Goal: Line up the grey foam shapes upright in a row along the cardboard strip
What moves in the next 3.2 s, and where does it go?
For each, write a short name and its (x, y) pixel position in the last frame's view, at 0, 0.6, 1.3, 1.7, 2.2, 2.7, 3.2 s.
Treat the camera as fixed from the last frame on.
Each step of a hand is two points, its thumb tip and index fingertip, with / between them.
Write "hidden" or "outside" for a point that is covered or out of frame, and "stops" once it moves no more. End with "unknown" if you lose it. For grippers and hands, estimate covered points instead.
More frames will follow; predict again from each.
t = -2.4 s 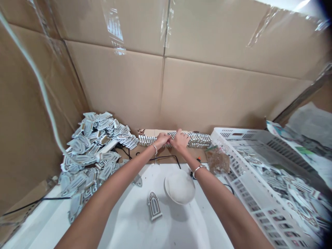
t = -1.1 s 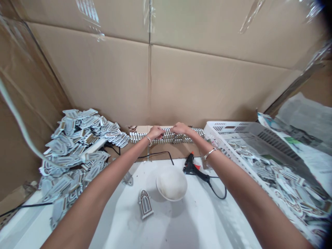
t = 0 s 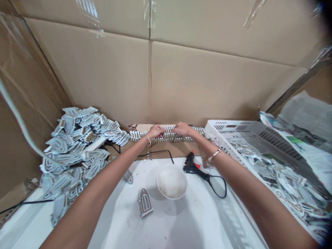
grey arch-shaped foam piece: (145, 203) (145, 203) (145, 203) (145, 205) (137, 203) (133, 210) (133, 210)
grey arch-shaped foam piece: hidden hidden hidden hidden hidden (99, 174) (133, 204)
left hand: (167, 130)/(163, 132) (152, 127)/(150, 131) (114, 191)/(124, 187) (144, 222)/(157, 213) (133, 215)/(138, 213) (107, 172)/(105, 170) (135, 204)/(133, 196)
right hand: (172, 130)/(175, 133) (192, 109)/(187, 108) (273, 125)/(267, 154) (273, 130)/(269, 155) (265, 130)/(262, 148) (256, 129)/(251, 148) (247, 129)/(242, 149)

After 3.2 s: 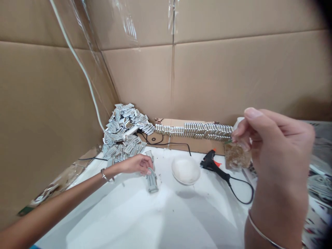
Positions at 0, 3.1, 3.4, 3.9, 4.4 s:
grey arch-shaped foam piece: (149, 155) (135, 170) (137, 162) (139, 173) (141, 174)
grey arch-shaped foam piece: (150, 174) (145, 181) (145, 181) (145, 181) hidden
left hand: (152, 175)/(152, 171) (139, 166)/(138, 161) (142, 162)/(140, 157) (140, 176)/(142, 166) (141, 179)/(144, 167)
right hand: (245, 113)/(238, 132) (159, 199)/(160, 200) (155, 203)/(157, 199) (142, 210)/(142, 188) (140, 210)/(141, 187)

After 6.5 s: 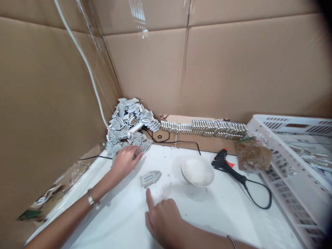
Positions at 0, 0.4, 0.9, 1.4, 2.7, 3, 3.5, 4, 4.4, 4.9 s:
grey arch-shaped foam piece: (137, 153) (137, 150) (130, 156) (148, 176) (150, 177) (150, 177) hidden hidden hidden hidden
grey arch-shaped foam piece: hidden hidden hidden hidden (135, 145) (135, 147) (147, 174) (147, 174) stops
grey arch-shaped foam piece: hidden hidden hidden hidden hidden hidden hidden hidden (142, 148) (151, 153)
left hand: (142, 153)/(140, 152) (140, 151)/(139, 151) (139, 157)/(136, 155) (148, 181)/(151, 175) (136, 149)/(141, 144) (140, 150)/(142, 145) (149, 179)/(153, 170) (152, 182)/(154, 170) (148, 150)/(144, 146) (145, 149)/(153, 152)

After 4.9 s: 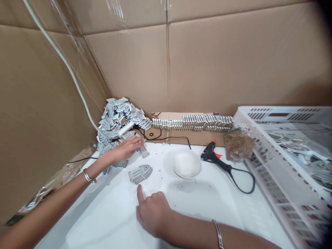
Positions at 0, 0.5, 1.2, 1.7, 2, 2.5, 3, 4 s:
grey arch-shaped foam piece: (142, 150) (144, 149) (128, 154) (140, 170) (139, 170) hidden hidden hidden
stack of grey foam shapes: hidden hidden hidden (142, 175) (142, 175) (144, 172) (146, 171) (154, 128)
left hand: (136, 147)/(144, 149) (149, 153)/(143, 145) (136, 160)/(137, 152) (136, 176)/(136, 170) (136, 175)/(136, 171) (141, 180)/(144, 163) (139, 178)/(146, 162) (147, 134)/(153, 121)
right hand: (141, 211)/(139, 185) (141, 211)/(139, 186) (141, 209)/(139, 185) (142, 209)/(139, 186) (142, 209)/(140, 186) (140, 210)/(139, 186) (140, 209)/(140, 186) (149, 131)/(152, 133)

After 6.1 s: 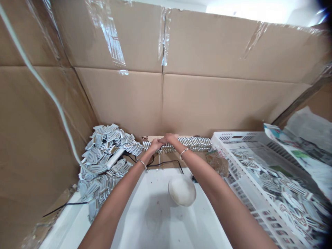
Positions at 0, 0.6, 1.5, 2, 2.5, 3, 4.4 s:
stack of grey foam shapes: (163, 144) (168, 144) stops
right hand: (159, 136)/(164, 140) (164, 138)/(168, 136) (182, 136)/(178, 138) (192, 137)/(187, 137) (200, 140)/(195, 141) (190, 147)/(186, 149) (254, 136)/(249, 135)

